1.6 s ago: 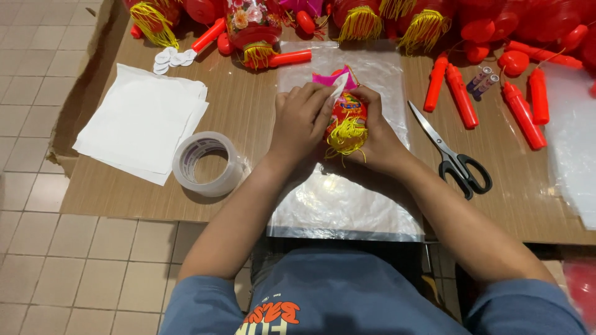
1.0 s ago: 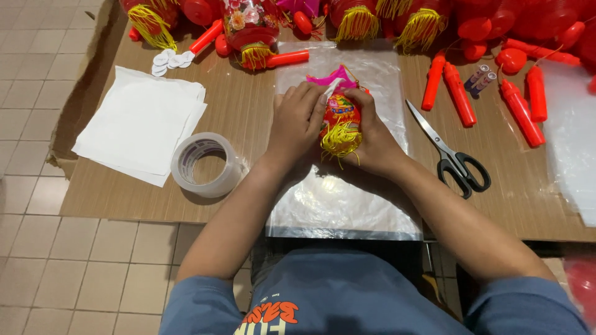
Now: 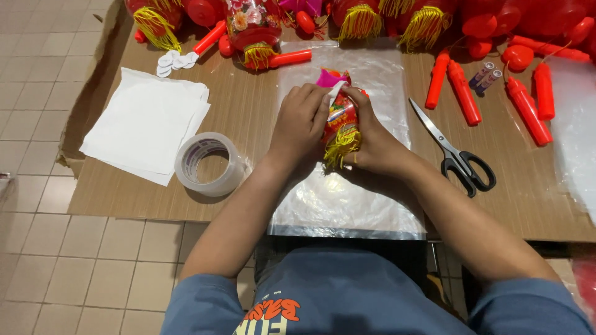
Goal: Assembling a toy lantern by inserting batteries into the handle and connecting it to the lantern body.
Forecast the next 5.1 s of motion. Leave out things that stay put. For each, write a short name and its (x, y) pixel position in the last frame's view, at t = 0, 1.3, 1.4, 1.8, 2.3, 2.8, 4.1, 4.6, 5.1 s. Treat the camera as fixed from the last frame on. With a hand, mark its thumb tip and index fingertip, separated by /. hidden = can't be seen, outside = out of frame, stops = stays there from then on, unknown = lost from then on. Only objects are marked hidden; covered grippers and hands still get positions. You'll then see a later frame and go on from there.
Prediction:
white wiping tissue: (335, 91) (336, 90) (333, 91) (338, 88) (335, 93) (328, 95) (320, 93) (329, 96) (333, 93)
left hand: (330, 98)/(333, 94) (336, 102)/(332, 96) (335, 102)/(329, 98) (338, 101)/(335, 93) (338, 104)/(332, 94) (334, 104)/(324, 109) (320, 93)/(322, 85) (335, 103)/(333, 95) (336, 102)/(334, 89)
right hand: (333, 158)/(339, 89) (331, 153)/(339, 89) (328, 145)/(345, 88) (335, 152)/(350, 90) (339, 149)/(342, 88) (342, 148)/(349, 85) (338, 139)/(355, 81) (330, 154)/(339, 100) (338, 145)/(341, 98)

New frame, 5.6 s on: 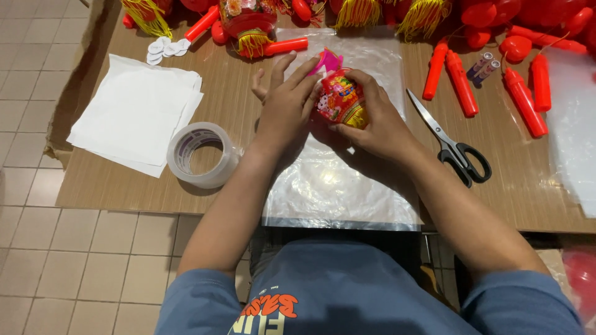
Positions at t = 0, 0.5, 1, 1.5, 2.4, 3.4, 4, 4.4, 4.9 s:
red toy lantern with yellow tassels and pink top: (339, 97) (349, 103) (348, 97) (344, 102) (346, 107) (348, 108) (349, 103) (349, 94) (342, 98)
white wiping tissue: (320, 75) (355, 84) (338, 71) (331, 74) (339, 78) (342, 83) (336, 83) (329, 72) (328, 70)
left hand: (320, 84)/(325, 77) (352, 115)/(357, 79) (341, 103)/(344, 72) (336, 95)/(335, 88) (342, 99)/(345, 89) (350, 110)/(352, 99) (348, 104)/(345, 98) (328, 90)/(333, 76) (324, 87)/(331, 71)

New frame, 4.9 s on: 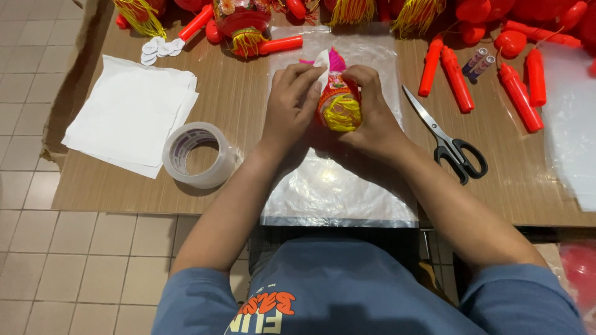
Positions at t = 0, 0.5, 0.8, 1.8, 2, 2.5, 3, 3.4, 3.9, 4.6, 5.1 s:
red toy lantern with yellow tassels and pink top: (337, 96) (340, 104) (338, 108) (338, 96) (343, 87) (352, 97) (343, 109) (337, 109) (336, 78) (338, 103) (322, 90)
white wiping tissue: (322, 68) (337, 84) (334, 80) (321, 68) (318, 64) (336, 63) (340, 78) (331, 80) (309, 56) (331, 71) (301, 58)
left hand: (318, 85)/(325, 69) (331, 95)/(342, 82) (335, 94)/(339, 88) (313, 81)/(322, 67) (315, 84)/(321, 63) (330, 92)/(339, 68) (326, 89)/(340, 76) (315, 81)/(335, 74) (313, 78)/(311, 47) (323, 87)/(334, 62) (296, 70)/(310, 55)
right hand: (331, 133)/(341, 76) (323, 134)/(340, 72) (322, 143)/(339, 74) (336, 123)/(357, 72) (340, 105)/(362, 66) (332, 120)/(361, 68) (330, 146)/(358, 84) (338, 147)/(359, 78) (347, 101)/(351, 59) (341, 133)/(345, 74) (337, 116)/(348, 62)

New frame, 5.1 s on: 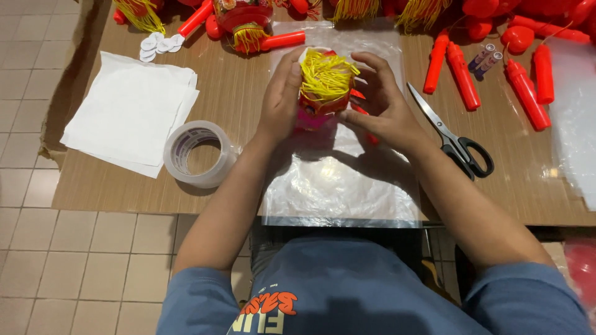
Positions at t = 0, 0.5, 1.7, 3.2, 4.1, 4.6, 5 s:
red toy lantern with yellow tassels and pink top: (325, 88) (352, 90) (342, 100) (359, 87) (341, 102) (349, 82) (350, 90)
white wiping tissue: (304, 56) (338, 64) (323, 83) (333, 80) (310, 89) (321, 71) (323, 78)
left hand: (299, 68)/(313, 53) (337, 93)/(341, 56) (318, 82)/(330, 63) (337, 97)/(335, 56) (300, 80)/(333, 79) (324, 83)/(317, 42) (319, 84)/(329, 51)
right hand: (341, 116)/(352, 60) (339, 121)/(357, 58) (327, 134)/(351, 72) (352, 109)/(371, 55) (344, 139)/(366, 70) (350, 103)/(375, 46) (341, 121)/(368, 58)

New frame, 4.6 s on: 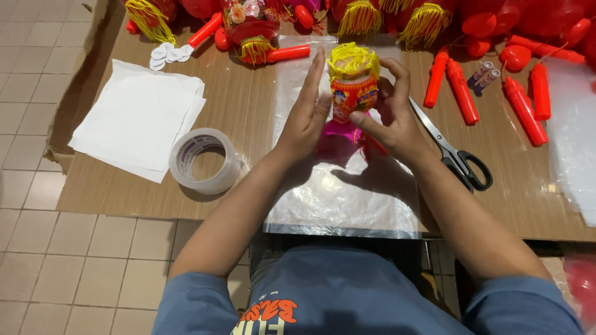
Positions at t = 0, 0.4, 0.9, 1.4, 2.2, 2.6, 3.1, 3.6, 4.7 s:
red toy lantern with yellow tassels and pink top: (352, 93) (353, 101) (342, 116) (344, 99) (344, 114) (348, 109) (345, 116) (351, 111) (350, 117)
white wiping tissue: (325, 82) (327, 89) (323, 94) (320, 95) (323, 96) (327, 100) (325, 98) (328, 101) (324, 108)
left hand: (328, 94)/(322, 55) (324, 95)/(333, 64) (317, 86)/(343, 71) (319, 91)/(325, 62) (319, 85)/(341, 67) (325, 88)/(339, 67) (324, 89)/(344, 83) (323, 91)/(336, 78) (324, 93)/(345, 93)
right hand: (353, 114)/(378, 60) (344, 131)/(371, 71) (350, 154)/(366, 77) (353, 107)/(363, 73) (339, 147)/(361, 83) (341, 141)/(357, 80) (340, 148)/(359, 83) (342, 139)/(364, 85) (344, 138)/(359, 87)

